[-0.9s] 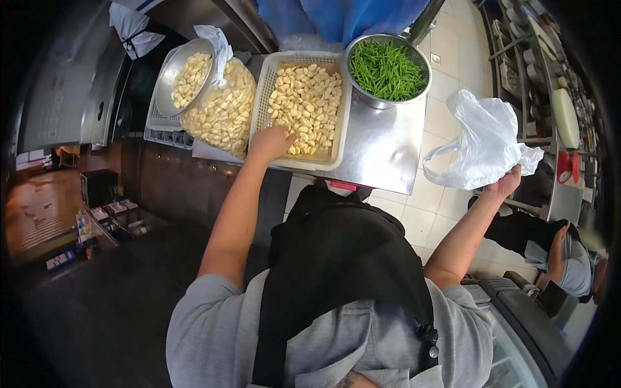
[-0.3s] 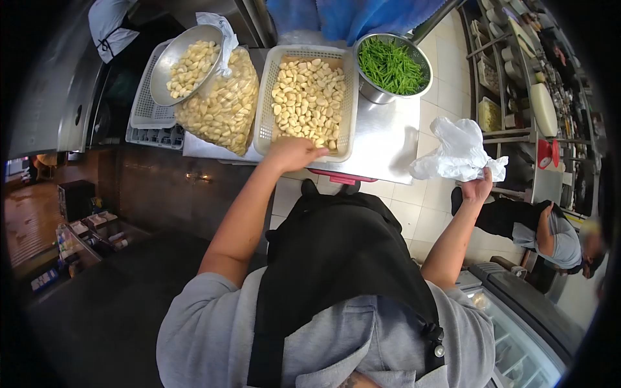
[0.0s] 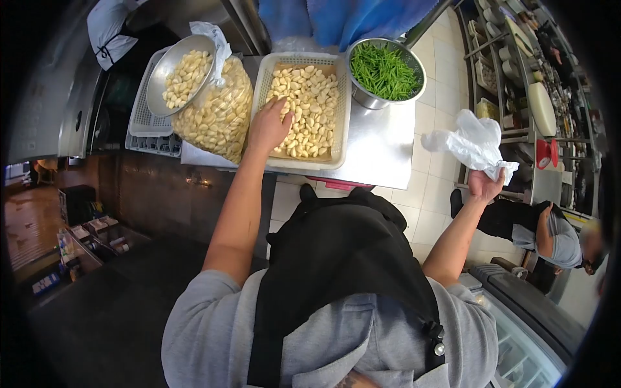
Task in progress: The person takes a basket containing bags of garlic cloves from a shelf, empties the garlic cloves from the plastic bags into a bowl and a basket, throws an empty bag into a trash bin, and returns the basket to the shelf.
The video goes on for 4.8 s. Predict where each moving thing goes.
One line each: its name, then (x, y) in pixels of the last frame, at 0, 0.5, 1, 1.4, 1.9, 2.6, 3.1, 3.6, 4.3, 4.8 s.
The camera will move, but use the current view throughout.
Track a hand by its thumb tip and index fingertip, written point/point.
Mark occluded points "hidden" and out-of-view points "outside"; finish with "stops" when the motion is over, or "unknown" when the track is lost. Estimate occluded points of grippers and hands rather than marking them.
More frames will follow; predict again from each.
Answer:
white plastic bag: (475, 145) (446, 107) (420, 42) (431, 2) (414, 15) stops
white plastic basket of garlic cloves: (302, 110) (302, 110) (302, 110) (302, 110) (302, 110) (307, 106) (298, 149) (207, 148) hidden hidden
left hand: (292, 110)/(283, 99) (285, 124)/(273, 122) (285, 204)/(271, 208) (305, 265)/(295, 275) (329, 218)/(323, 228) (284, 160)/(288, 162) (291, 198)/(285, 187) (198, 271)/(182, 218) unknown
right hand: (503, 167)/(497, 150) (460, 122)/(457, 116) (437, 48)/(436, 47) (439, 3)/(443, 7) (397, 66)/(399, 70) (425, 167)/(422, 169) (382, 203)/(396, 203) (357, 212)/(359, 204) (401, 186)/(400, 186) (402, 170)/(401, 170)

